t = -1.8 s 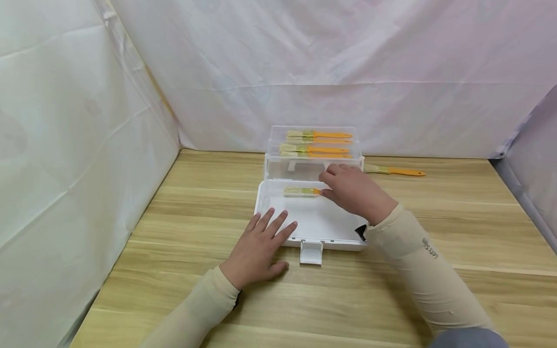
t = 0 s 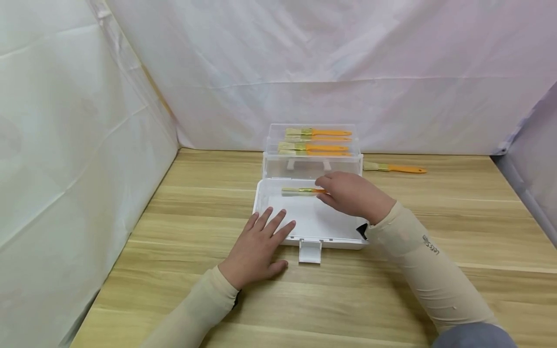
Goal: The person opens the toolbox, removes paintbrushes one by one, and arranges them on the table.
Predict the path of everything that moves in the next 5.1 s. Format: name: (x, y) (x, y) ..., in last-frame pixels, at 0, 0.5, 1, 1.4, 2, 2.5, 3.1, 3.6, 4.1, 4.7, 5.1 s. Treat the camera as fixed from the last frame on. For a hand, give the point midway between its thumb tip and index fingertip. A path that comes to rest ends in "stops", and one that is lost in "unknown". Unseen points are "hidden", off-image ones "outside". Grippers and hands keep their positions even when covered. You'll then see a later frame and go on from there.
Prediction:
orange-handled paintbrush: (316, 191) (317, 190) (317, 188) (320, 184) (324, 177) (336, 173) (356, 168) (379, 166) (398, 167) (399, 175) (396, 180)
right hand: (321, 195) (323, 197) (323, 194) (327, 187) (334, 177) (348, 174) (368, 171) (388, 167) (407, 171) (405, 178) (402, 182)

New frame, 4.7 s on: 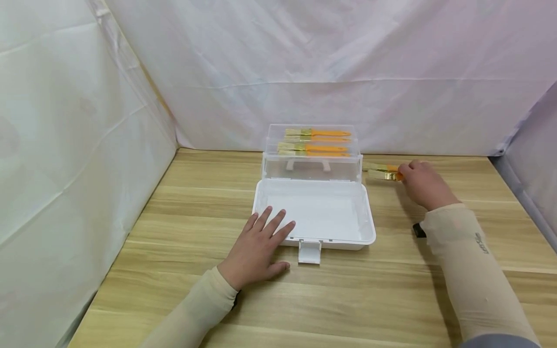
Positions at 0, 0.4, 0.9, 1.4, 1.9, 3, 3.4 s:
right hand: (405, 179) (401, 183) (400, 182) (398, 182) (395, 163) (334, 146) (320, 160)

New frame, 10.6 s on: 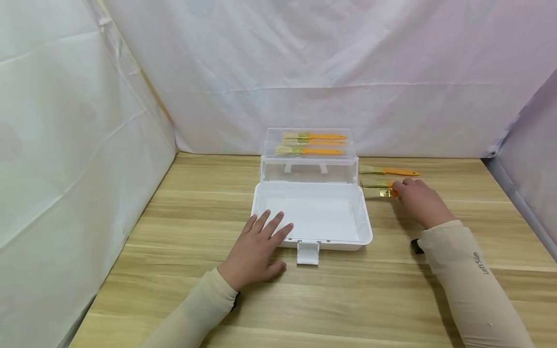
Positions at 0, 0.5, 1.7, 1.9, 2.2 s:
right hand: (399, 196) (401, 199) (391, 168) (380, 157) unknown

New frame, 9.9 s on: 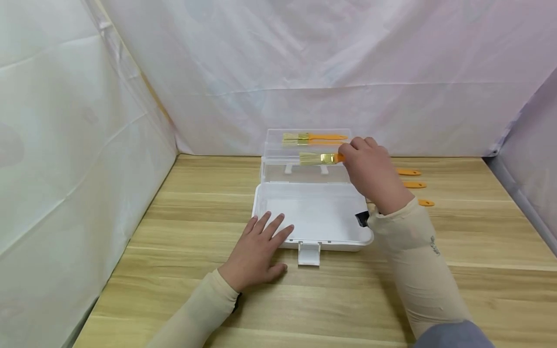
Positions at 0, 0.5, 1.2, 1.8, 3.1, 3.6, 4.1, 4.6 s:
orange-handled paintbrush: (338, 158) (366, 160) (407, 186) (405, 207) (404, 216) stops
right hand: (346, 162) (375, 164) (415, 191) (412, 212) (412, 215) (409, 192) (393, 169) (378, 157)

